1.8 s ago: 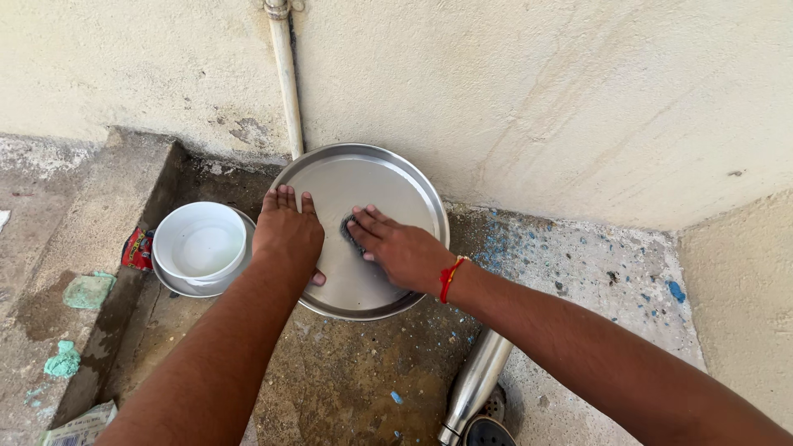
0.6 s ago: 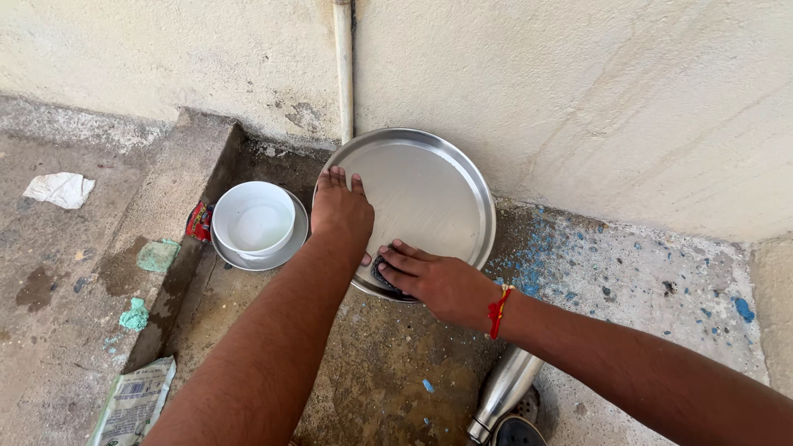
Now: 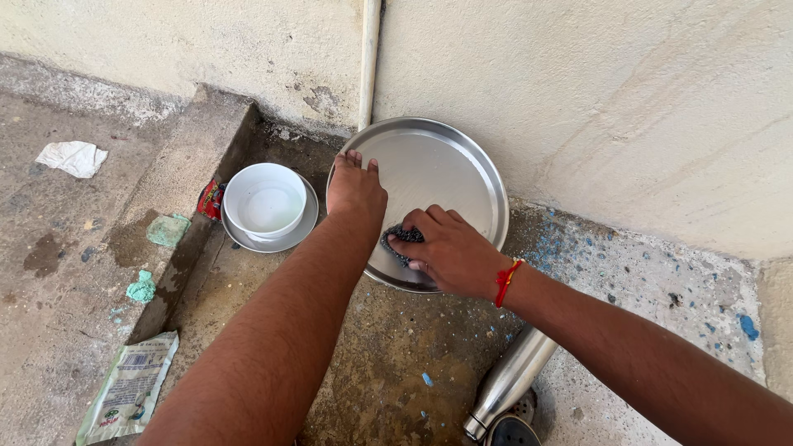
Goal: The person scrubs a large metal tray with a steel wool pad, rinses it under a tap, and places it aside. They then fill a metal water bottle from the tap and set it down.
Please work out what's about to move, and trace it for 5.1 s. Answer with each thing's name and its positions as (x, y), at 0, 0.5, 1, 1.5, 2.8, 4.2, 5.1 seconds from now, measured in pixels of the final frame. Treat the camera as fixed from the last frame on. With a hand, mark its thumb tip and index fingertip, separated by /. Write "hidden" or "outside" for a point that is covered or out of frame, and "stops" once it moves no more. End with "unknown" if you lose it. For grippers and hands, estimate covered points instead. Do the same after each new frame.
steel wool pad: (403, 242) (488, 228) (424, 174) (465, 188) (460, 182) (455, 181) (395, 229)
left hand: (366, 211)/(370, 163) (367, 204)/(376, 159) (364, 208)/(377, 158) (356, 220)/(375, 154) (360, 246)/(372, 156) stops
right hand: (410, 270)/(391, 248) (506, 247)/(500, 243) (432, 191)/(419, 175) (460, 196)/(455, 176) (452, 193)/(450, 172) (450, 196)/(448, 168) (402, 243)/(387, 217)

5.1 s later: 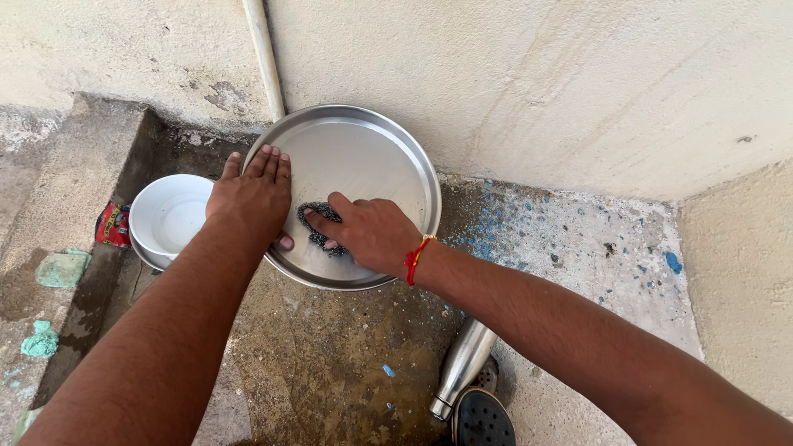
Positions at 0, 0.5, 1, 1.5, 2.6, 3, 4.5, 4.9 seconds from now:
steel wool pad: (323, 227) (352, 224) (389, 166) (354, 169) (376, 152) (366, 138) (362, 135) (286, 203)
left hand: (287, 252)/(284, 156) (287, 243)/(287, 153) (288, 249)/(286, 155) (294, 249)/(291, 154) (295, 225)/(240, 155) (249, 204)/(238, 159) (251, 205)/(238, 158) (260, 202)/(242, 157)
right hand: (333, 240)/(313, 215) (356, 245)/(339, 217) (386, 180)/(382, 149) (354, 185)/(342, 159) (381, 167)/(368, 133) (376, 159)/(361, 119) (366, 159)/(362, 126) (290, 230)/(283, 200)

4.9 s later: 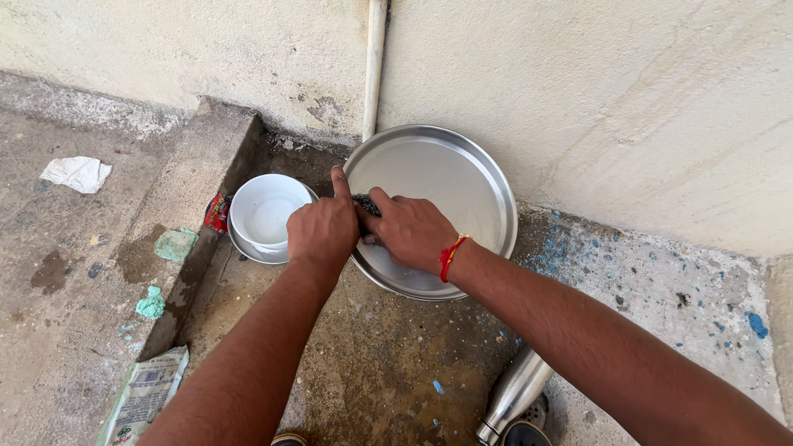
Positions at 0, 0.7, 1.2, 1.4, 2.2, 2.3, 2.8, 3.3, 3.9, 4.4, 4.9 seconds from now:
steel wool pad: (365, 212) (398, 197) (435, 171) (446, 161) (428, 275) (465, 267) (454, 148) (369, 233) (417, 186) (454, 150) (442, 144)
right hand: (366, 237)/(362, 209) (396, 217)/(393, 189) (431, 185)/(426, 157) (440, 173)/(443, 148) (445, 274)/(423, 287) (480, 265)/(466, 276) (469, 176)/(462, 162) (383, 252)/(356, 236) (498, 216)/(497, 210) (443, 185)/(424, 156) (451, 149)/(455, 139)

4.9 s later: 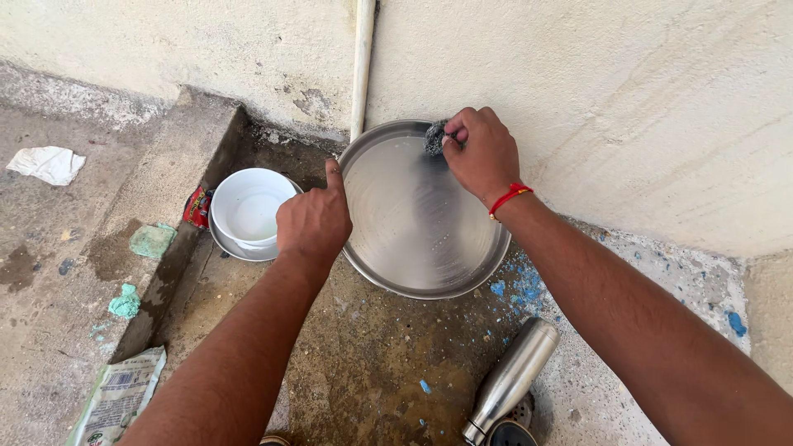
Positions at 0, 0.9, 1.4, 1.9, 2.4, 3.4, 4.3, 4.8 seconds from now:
steel wool pad: (436, 138) (380, 226) (411, 204) (419, 202) (444, 181) (385, 227) (412, 205) (390, 217)
left hand: (325, 203)/(325, 159) (336, 204)/(329, 159) (352, 195)/(362, 153) (359, 250)/(364, 163) stops
right hand: (446, 143)/(450, 133) (403, 226)/(366, 205) (438, 211)/(408, 177) (420, 213)/(413, 175) (443, 191)/(436, 158) (396, 242)/(379, 208) (420, 216)/(404, 183) (400, 229)/(386, 196)

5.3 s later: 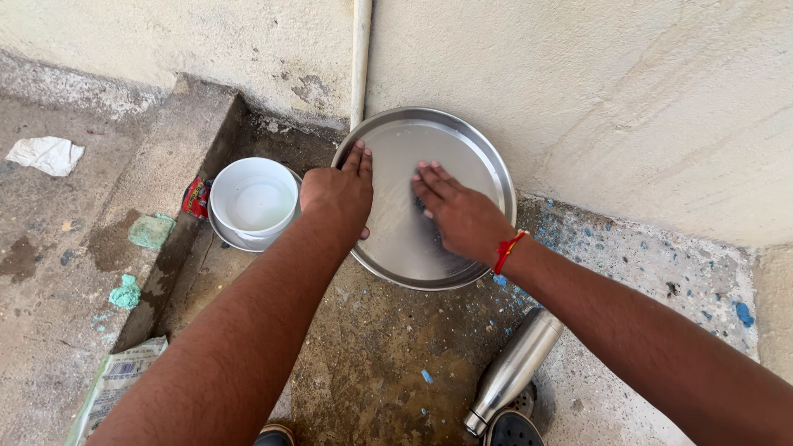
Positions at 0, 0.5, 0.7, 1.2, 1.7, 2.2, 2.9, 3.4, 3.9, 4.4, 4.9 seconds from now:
large round steel tray: (423, 198) (419, 193) (420, 195) (427, 199) (430, 201) (430, 201) (427, 198) (429, 197) (397, 88) (437, 210) (388, 244)
steel wool pad: (421, 199) (448, 165) (409, 209) (446, 181) (406, 163) (430, 246) (400, 191) (462, 172) (555, 123) (547, 128) (378, 253)
left hand: (362, 242)/(362, 150) (361, 238)/(362, 144) (361, 237)/(361, 144) (373, 223)/(368, 146) (336, 192)/(329, 162) (332, 192)/(329, 160) (337, 186)/(327, 171) (363, 160)/(356, 152) (292, 85)/(287, 30) (354, 206)/(358, 183) (316, 253)/(346, 218)
right hand: (425, 212)/(415, 176) (454, 178)/(447, 142) (417, 223)/(402, 186) (453, 192)/(442, 157) (412, 172)/(407, 136) (453, 268)/(420, 270) (408, 216)/(397, 182) (469, 162)/(450, 156) (611, 75)/(553, 81) (602, 70)/(563, 100) (391, 283)/(376, 248)

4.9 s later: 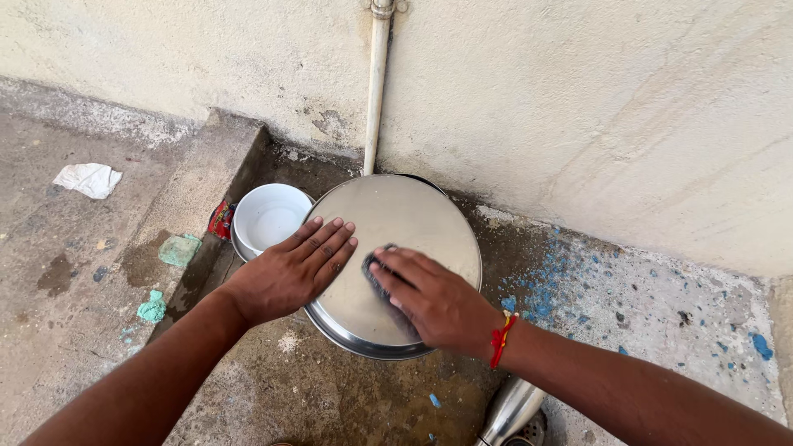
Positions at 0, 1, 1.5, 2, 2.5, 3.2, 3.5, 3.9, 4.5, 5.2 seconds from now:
large round steel tray: (390, 264) (396, 233) (404, 232) (408, 235) (405, 234) (400, 234) (402, 234) stops
steel wool pad: (380, 271) (425, 193) (406, 240) (378, 185) (464, 208) (464, 238) (443, 275) (394, 234) (384, 272) (397, 251)
left hand: (323, 273)/(351, 239) (323, 266)/(335, 194) (354, 235)/(332, 178) (358, 243)/(331, 182) (356, 242)/(339, 177) (333, 239)/(333, 177) (334, 227)/(327, 178) (356, 236)/(336, 178) (338, 228)/(327, 180) (345, 233)/(327, 183)
right hand: (393, 300)/(378, 267) (447, 215)/(423, 184) (425, 266)/(406, 235) (396, 210)/(374, 182) (474, 230)/(460, 202) (473, 265)/(459, 236) (461, 303)/(440, 274) (420, 259)/(392, 230) (408, 299)/(382, 271) (412, 278)/(392, 252)

